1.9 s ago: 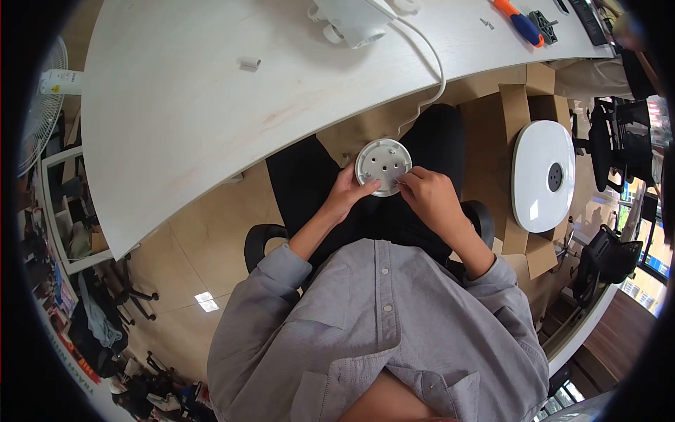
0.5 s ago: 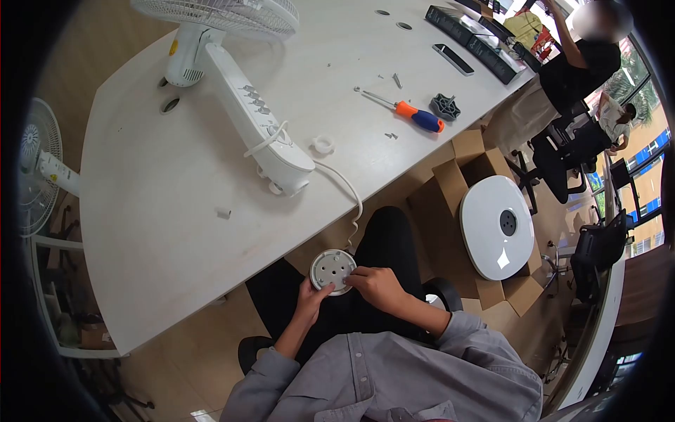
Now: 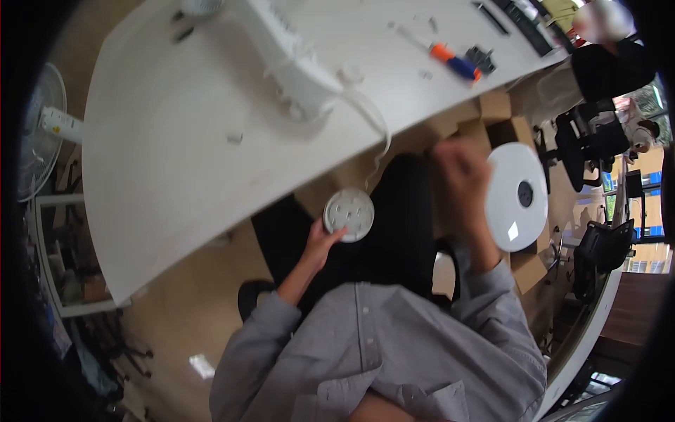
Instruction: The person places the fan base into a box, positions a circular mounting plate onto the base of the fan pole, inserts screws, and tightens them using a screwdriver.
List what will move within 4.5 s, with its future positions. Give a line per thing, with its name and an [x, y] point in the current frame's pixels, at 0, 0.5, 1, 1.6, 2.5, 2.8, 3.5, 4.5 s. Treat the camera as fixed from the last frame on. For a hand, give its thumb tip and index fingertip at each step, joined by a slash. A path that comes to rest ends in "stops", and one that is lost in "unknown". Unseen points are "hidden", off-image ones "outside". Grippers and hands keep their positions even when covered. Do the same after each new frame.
orange and blue screwdriver: [445, 56] [446, 56] [494, 194] [382, 212] [373, 208] [374, 207] [363, 207] [355, 204]
left hand: [346, 229]/[340, 211] [346, 229]/[340, 207] [345, 221]/[339, 204] [334, 210]/[334, 203] stops
right hand: [440, 153]/[443, 148] [461, 73]/[474, 61] [549, 223]/[542, 187] [402, 215]/[406, 203] [393, 211]/[397, 198] [394, 209]/[398, 196] [374, 213]/[374, 198] [370, 210]/[365, 194]

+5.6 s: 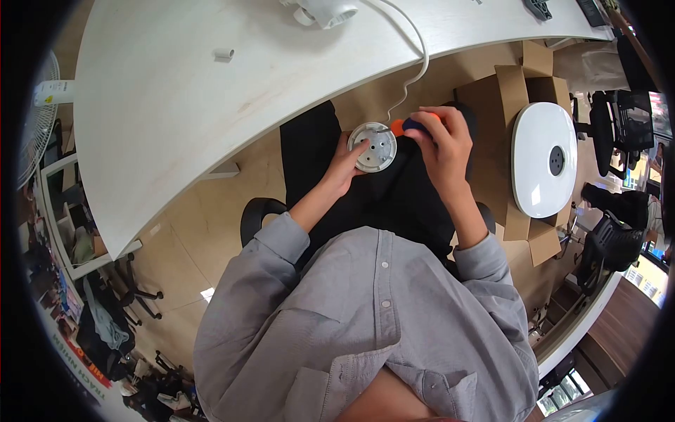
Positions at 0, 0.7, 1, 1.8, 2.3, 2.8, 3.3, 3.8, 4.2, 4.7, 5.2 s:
right hand: [422, 130]/[419, 103] [407, 135]/[405, 107] [401, 127]/[398, 104] [411, 126]/[413, 98] [409, 124]/[410, 97] [407, 125]/[406, 103] [401, 126]/[414, 108] [406, 128]/[407, 119] [411, 148]/[411, 130] [413, 136]/[418, 118] [411, 130]/[419, 117]

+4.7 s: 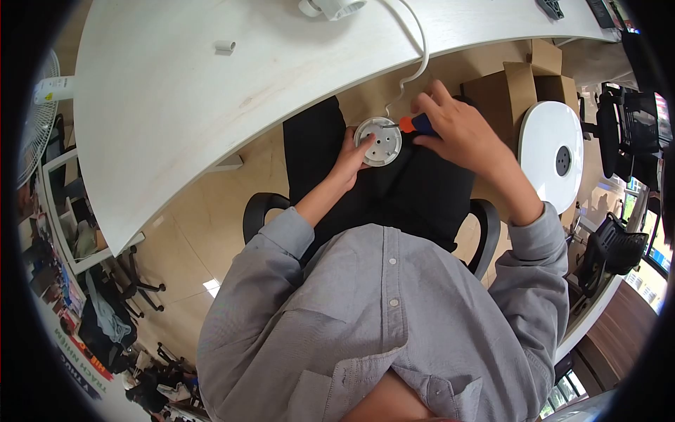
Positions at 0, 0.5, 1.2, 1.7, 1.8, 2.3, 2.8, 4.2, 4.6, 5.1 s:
right hand: [419, 132]/[424, 113] [417, 126]/[425, 112] [411, 123]/[424, 112] [421, 134]/[414, 125] [415, 133]/[413, 119] [425, 130]/[420, 115] [416, 133]/[418, 118] [425, 131]/[423, 114] [403, 132]/[409, 113] [415, 132]/[417, 119]

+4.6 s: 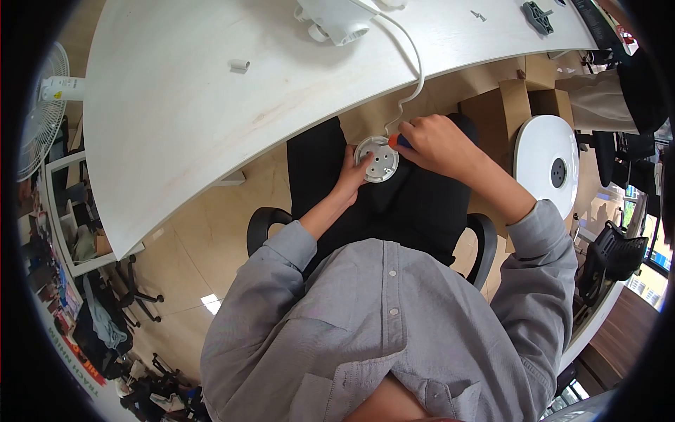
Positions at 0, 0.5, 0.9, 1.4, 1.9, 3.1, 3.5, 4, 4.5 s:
orange and blue screwdriver: [398, 141] [404, 137] [406, 137] [404, 139] [405, 140] [423, 144] [410, 163] [403, 164] [403, 164]
right hand: [400, 150]/[406, 131] [412, 149]/[414, 138] [407, 137]/[414, 126] [405, 148]/[411, 133] [417, 153]/[414, 134] [434, 150]/[435, 136] [419, 171]/[421, 160] [413, 172]/[415, 163] [412, 173]/[416, 165]

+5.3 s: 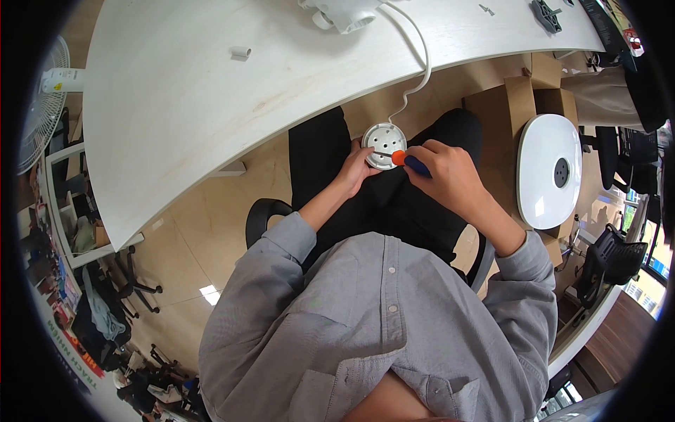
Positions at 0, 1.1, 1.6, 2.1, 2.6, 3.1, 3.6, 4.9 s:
orange and blue screwdriver: [404, 159] [403, 160] [402, 155] [398, 150] stops
right hand: [414, 169]/[418, 160] [412, 171]/[413, 159] [409, 165]/[413, 152] [411, 163]/[404, 142] [408, 157]/[401, 135] [407, 165]/[400, 140] [405, 164]/[402, 139] [404, 151]/[412, 134]

